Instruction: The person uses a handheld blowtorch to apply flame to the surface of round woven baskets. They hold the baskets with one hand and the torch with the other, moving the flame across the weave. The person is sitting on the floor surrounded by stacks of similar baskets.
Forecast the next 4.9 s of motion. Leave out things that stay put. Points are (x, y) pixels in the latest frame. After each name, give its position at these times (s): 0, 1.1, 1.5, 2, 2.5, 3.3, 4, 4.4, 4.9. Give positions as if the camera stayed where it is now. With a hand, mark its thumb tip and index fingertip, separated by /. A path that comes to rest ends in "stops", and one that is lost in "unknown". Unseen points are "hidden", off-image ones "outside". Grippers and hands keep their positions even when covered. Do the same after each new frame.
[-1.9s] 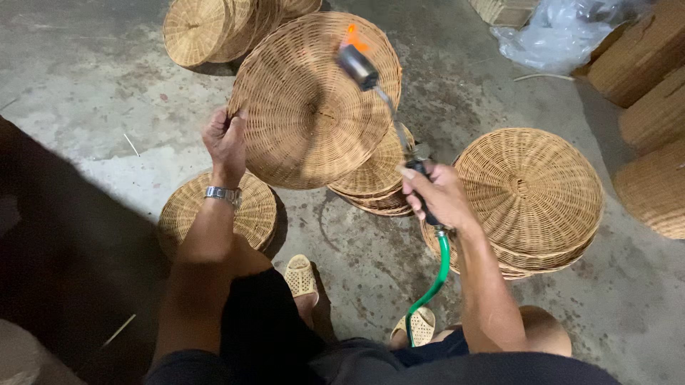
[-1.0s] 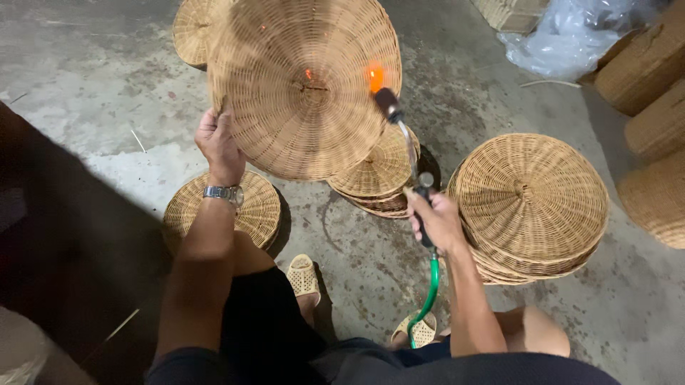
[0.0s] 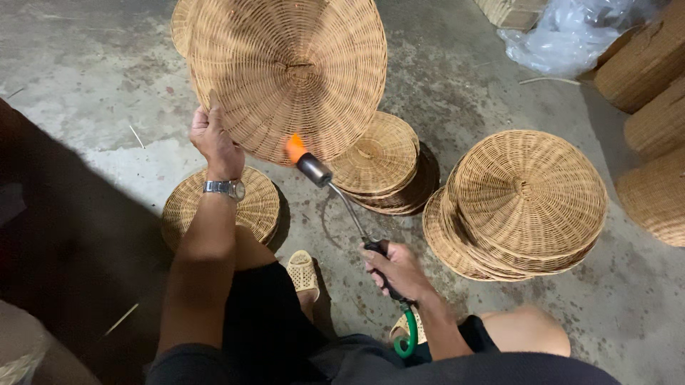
blowtorch with green hose: (365, 237) (437, 167) (436, 183) (449, 165) (454, 132) (415, 198) (420, 159) (396, 199) (395, 227)
round woven basket lid: (289, 68) (314, 94) (303, 78) (350, 92) (382, 173) (353, 137) (342, 123) (339, 106) (325, 92)
left hand: (212, 101)/(219, 99) (232, 112)/(236, 105) (216, 101)/(221, 97) (241, 121)/(249, 109) (325, 151)/(310, 100) (298, 116)/(292, 126) (273, 113)/(276, 109) (265, 109)/(268, 103) (244, 100)/(247, 95)
right hand: (367, 253)/(372, 267) (428, 177)/(428, 197) (419, 199)/(419, 202) (424, 165)/(431, 160) (431, 170)/(451, 157) (407, 217)/(417, 231) (403, 177)/(409, 191) (388, 218)/(390, 221) (384, 241)/(392, 255)

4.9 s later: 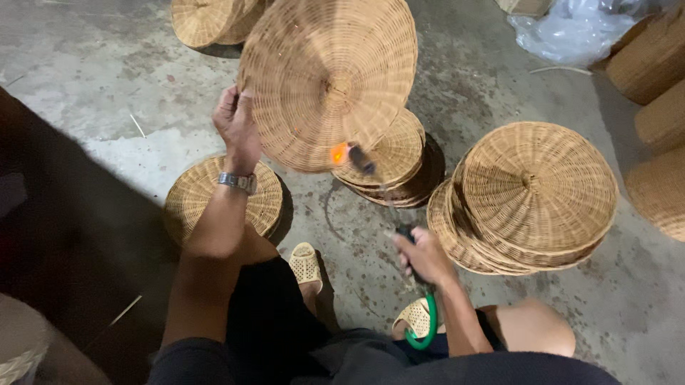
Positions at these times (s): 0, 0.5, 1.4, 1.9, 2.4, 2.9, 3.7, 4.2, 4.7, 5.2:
blowtorch with green hose: (398, 222) (425, 205) (437, 186) (447, 184) (423, 176) (487, 187) (447, 197) (422, 182) (443, 169) (462, 167)
round woven basket lid: (329, 82) (327, 87) (334, 107) (334, 121) (336, 142) (342, 195) (356, 161) (342, 145) (343, 130) (323, 131)
left hand: (245, 90)/(248, 85) (241, 92)/(246, 88) (254, 98)/(258, 92) (265, 103)/(266, 101) (292, 117)/(292, 117) (331, 177)/(333, 173) (311, 133)/(307, 134) (300, 127)/(297, 131) (290, 112)/(287, 111) (275, 111)/(274, 105)
right hand: (387, 236)/(395, 250) (413, 222)/(417, 236) (427, 198)/(426, 213) (435, 193)/(435, 206) (408, 189)/(410, 200) (474, 200)/(473, 207) (441, 219)/(440, 224) (413, 201)/(418, 217) (438, 183)/(436, 196) (456, 180)/(463, 199)

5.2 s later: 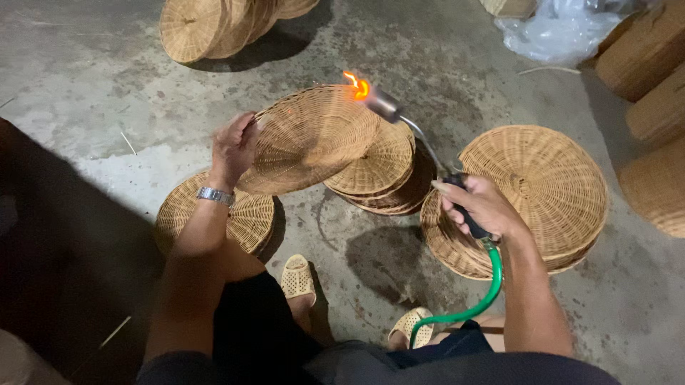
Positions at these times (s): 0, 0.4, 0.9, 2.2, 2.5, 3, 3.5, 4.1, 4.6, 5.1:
blowtorch with green hose: (444, 171) (455, 177) (429, 171) (377, 176) (377, 187) (412, 198) (401, 183) (421, 206) (406, 218) (451, 163)
round woven basket lid: (307, 140) (308, 129) (317, 110) (327, 100) (310, 88) (296, 78) (298, 81) (291, 74) (278, 67) (301, 85)
left hand: (258, 122)/(257, 117) (233, 116)/(233, 115) (227, 109)/(235, 117) (234, 111)/(242, 103) (217, 109)/(227, 100) (197, 107)/(211, 100) (200, 106)/(214, 105) (191, 104)/(206, 101) (181, 109)/(195, 99) (198, 112)/(214, 109)
right hand: (438, 184)/(446, 203) (449, 190)/(454, 209) (421, 184)/(425, 202) (363, 193)/(361, 204) (366, 209)/(364, 219) (401, 211)/(397, 224) (390, 201)/(395, 216) (412, 218)/(416, 234) (402, 236)/(401, 250) (430, 175)/(435, 172)

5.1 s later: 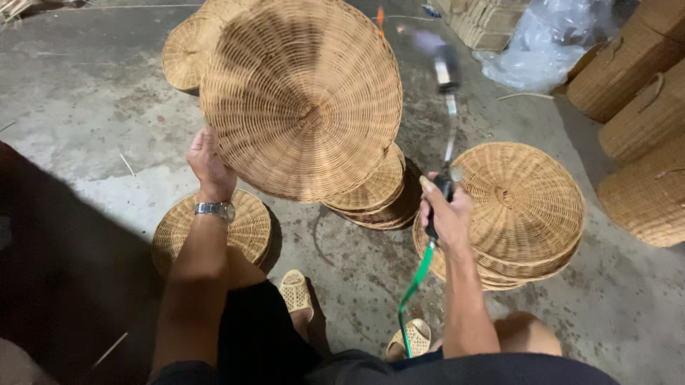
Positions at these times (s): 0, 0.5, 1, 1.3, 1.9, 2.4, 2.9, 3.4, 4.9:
blowtorch with green hose: (445, 171) (450, 161) (468, 143) (455, 154) (454, 189) (390, 222) (404, 219) (389, 222) (441, 192)
round woven basket lid: (302, 102) (347, 100) (409, 195) (400, 215) (354, 181) (334, 138) (319, 108) (315, 108) (312, 113)
left hand: (204, 127)/(219, 124) (242, 134)/(250, 133) (309, 174)/(296, 138) (347, 174)/(344, 144) (305, 149)/(312, 152) (269, 130)/(278, 134) (241, 116)/(252, 116) (231, 121)/(242, 121) (218, 119)/(231, 129)
right hand: (426, 183)/(430, 180) (424, 170)/(433, 170) (449, 181)/(461, 165) (444, 197)/(452, 180) (438, 208)/(444, 225) (390, 232)/(397, 249) (396, 233)/(397, 250) (389, 235)/(395, 251) (438, 203)/(429, 212)

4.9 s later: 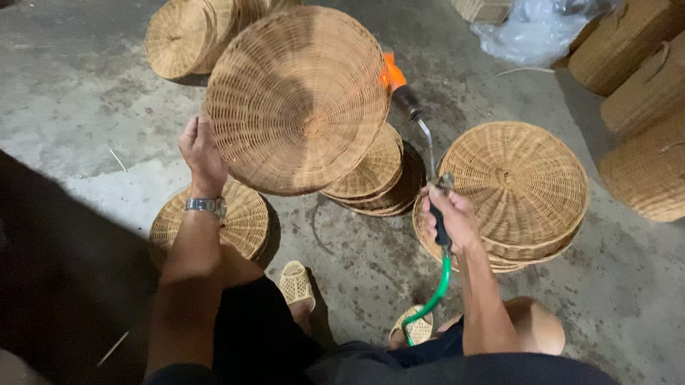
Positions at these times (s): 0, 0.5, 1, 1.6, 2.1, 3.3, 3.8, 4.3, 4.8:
blowtorch with green hose: (435, 180) (423, 195) (426, 168) (412, 161) (389, 185) (489, 192) (406, 194) (386, 206) (382, 212)
round woven basket lid: (299, 103) (297, 103) (301, 111) (307, 123) (309, 137) (362, 162) stops
round woven basket lid: (207, 228) (207, 228) (207, 228) (207, 228) (207, 228) (207, 228) (207, 228) (200, 223) (184, 193)
left hand: (201, 113)/(216, 122) (199, 114)/(213, 121) (211, 116)/(223, 117) (227, 119)/(236, 119) (244, 124)/(252, 126) (235, 167)/(232, 168) (180, 246)/(185, 250) (186, 251)/(188, 256) (158, 214)/(160, 220)
right hand: (431, 191)/(423, 201) (417, 205)/(417, 221) (426, 178)/(420, 188) (404, 171)/(408, 191) (382, 201)/(390, 217) (479, 213)/(477, 209) (401, 216)/(400, 217) (379, 224)/(382, 229) (379, 229)/(383, 238)

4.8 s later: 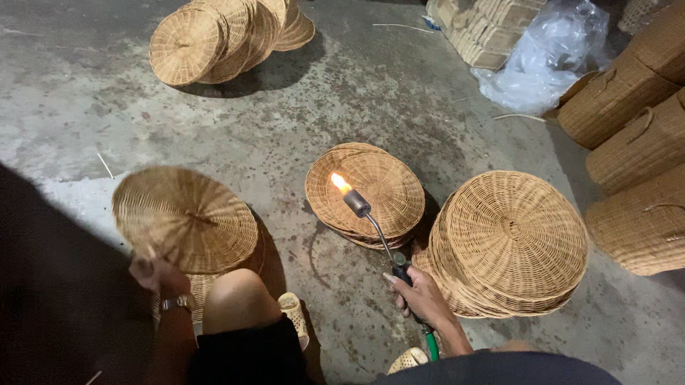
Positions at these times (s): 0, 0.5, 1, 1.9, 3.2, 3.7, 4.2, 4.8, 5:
blowtorch with green hose: (394, 260) (359, 259) (393, 224) (380, 235) (417, 226) (419, 220) (426, 201) (432, 203) (422, 196)
round woven basket lid: (186, 219) (243, 108) (281, 103) (285, 108) (297, 128) (299, 136) (304, 147) (312, 155) (311, 162)
left hand: (157, 241)/(158, 247) (167, 136)/(170, 148) (196, 132)/(207, 130) (193, 138)/(200, 134) (209, 142)/(215, 138) (214, 143)/(220, 137) (223, 147)/(227, 141) (240, 149)/(243, 142) (251, 150)/(252, 145)
right hand: (391, 278)/(393, 287) (360, 272)/(363, 279) (386, 238)/(387, 257) (380, 249)/(383, 267) (415, 234)/(414, 253) (420, 227)/(418, 245) (420, 212)/(418, 231) (425, 212)/(424, 233) (415, 208)/(415, 230)

